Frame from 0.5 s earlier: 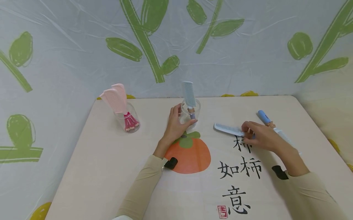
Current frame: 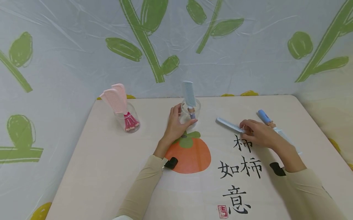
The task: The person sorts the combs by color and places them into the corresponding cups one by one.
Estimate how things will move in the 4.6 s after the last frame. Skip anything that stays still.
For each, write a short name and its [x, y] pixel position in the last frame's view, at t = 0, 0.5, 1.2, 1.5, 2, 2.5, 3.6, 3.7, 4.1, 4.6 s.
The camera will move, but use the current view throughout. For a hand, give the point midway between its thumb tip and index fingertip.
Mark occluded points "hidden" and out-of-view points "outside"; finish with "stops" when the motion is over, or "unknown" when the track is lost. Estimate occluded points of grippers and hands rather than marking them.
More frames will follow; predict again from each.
light blue comb with blue handle: [237, 128] [239, 123] [233, 110] [230, 105] [228, 94] [222, 85] [197, 84] [194, 86] [191, 90] [184, 98]
right hand: [247, 133] [247, 127] [239, 116] [236, 110] [232, 101] [225, 91] [201, 92] [200, 92] [196, 97] [191, 103]

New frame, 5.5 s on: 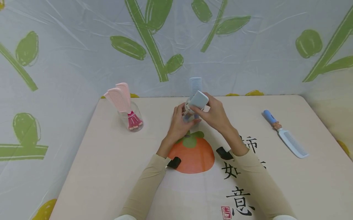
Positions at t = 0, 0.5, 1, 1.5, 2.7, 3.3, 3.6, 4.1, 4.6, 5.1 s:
light blue comb with blue handle: [283, 133] [283, 133] [283, 133] [283, 133] [283, 133] [283, 133] [282, 123] [282, 125] [279, 126] [276, 126]
right hand: [200, 103] [207, 107] [222, 109] [240, 109] [270, 111] [277, 115] [277, 117] [280, 120] [276, 123] [269, 124]

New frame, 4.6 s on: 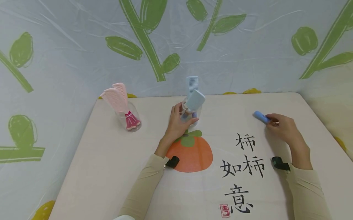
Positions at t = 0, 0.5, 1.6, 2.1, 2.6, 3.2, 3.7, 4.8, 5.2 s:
light blue comb with blue handle: [274, 125] [270, 124] [264, 122] [263, 121] [263, 121] [261, 113] [261, 108] [254, 101] [248, 100]
right hand: [273, 121] [266, 122] [267, 118] [272, 123] [267, 125] [267, 119] [264, 112] [254, 109] [247, 108]

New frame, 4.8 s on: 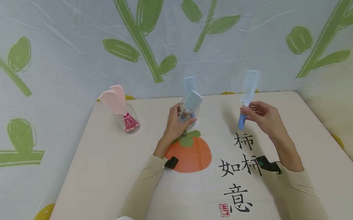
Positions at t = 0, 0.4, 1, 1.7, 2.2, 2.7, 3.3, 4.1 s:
light blue comb with blue handle: [247, 100] [240, 98] [228, 98] [211, 100] [204, 97] [201, 87] [196, 86] [189, 98]
right hand: [251, 108] [243, 107] [230, 108] [214, 109] [205, 106] [202, 96] [200, 93] [197, 102]

